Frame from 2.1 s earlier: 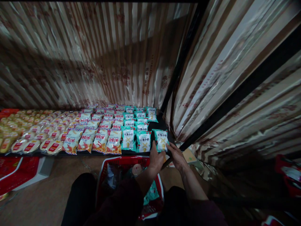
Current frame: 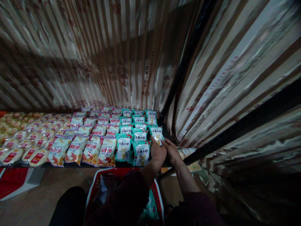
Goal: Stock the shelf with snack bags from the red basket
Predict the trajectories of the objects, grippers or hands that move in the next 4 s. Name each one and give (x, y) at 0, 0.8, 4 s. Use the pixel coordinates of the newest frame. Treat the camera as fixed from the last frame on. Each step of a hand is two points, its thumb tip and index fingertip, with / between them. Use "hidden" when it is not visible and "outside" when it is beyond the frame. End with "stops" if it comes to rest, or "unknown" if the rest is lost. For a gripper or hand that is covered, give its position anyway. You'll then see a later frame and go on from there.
teal and white snack bag: (157, 135) (157, 129) (152, 120)
right hand: (161, 140)/(160, 137) (159, 136)/(160, 133) (155, 114)/(156, 114)

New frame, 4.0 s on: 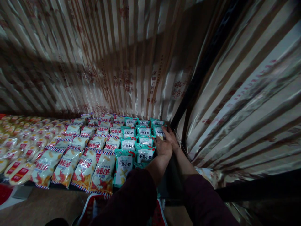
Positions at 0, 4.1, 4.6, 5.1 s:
teal and white snack bag: (159, 132) (154, 142) stops
left hand: (165, 142)/(165, 137) outside unknown
right hand: (162, 126)/(163, 126) outside/(160, 216) outside outside

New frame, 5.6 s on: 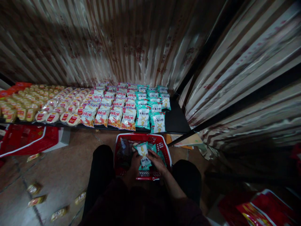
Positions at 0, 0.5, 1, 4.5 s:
teal and white snack bag: (143, 155) (145, 157) (142, 155) (137, 153)
left hand: (144, 156)/(141, 153) (136, 147)/(135, 146) (135, 150)/(132, 151) (140, 160)/(138, 154)
right hand: (147, 155)/(147, 150) (147, 155)/(146, 151) (151, 148)/(149, 145) (144, 154)/(140, 150)

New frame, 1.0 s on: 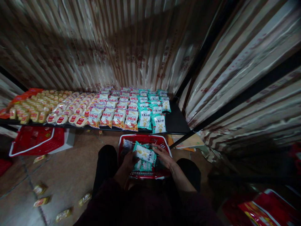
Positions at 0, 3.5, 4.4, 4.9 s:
left hand: (137, 149)/(135, 151) (143, 159)/(141, 153) (144, 157)/(143, 152) (146, 159)/(144, 155)
right hand: (153, 147)/(151, 145) (146, 153)/(142, 149) (146, 157)/(145, 152) (149, 158)/(146, 154)

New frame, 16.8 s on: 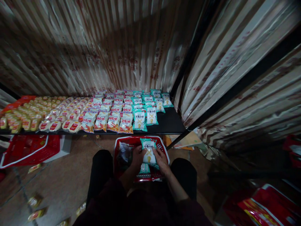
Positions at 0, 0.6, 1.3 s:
teal and white snack bag: (149, 151) (161, 141) (169, 128)
left hand: (148, 148)/(147, 149) (157, 140)/(156, 137) (166, 138)/(162, 126)
right hand: (153, 148)/(150, 148) (163, 145)/(163, 138) (170, 130)/(170, 127)

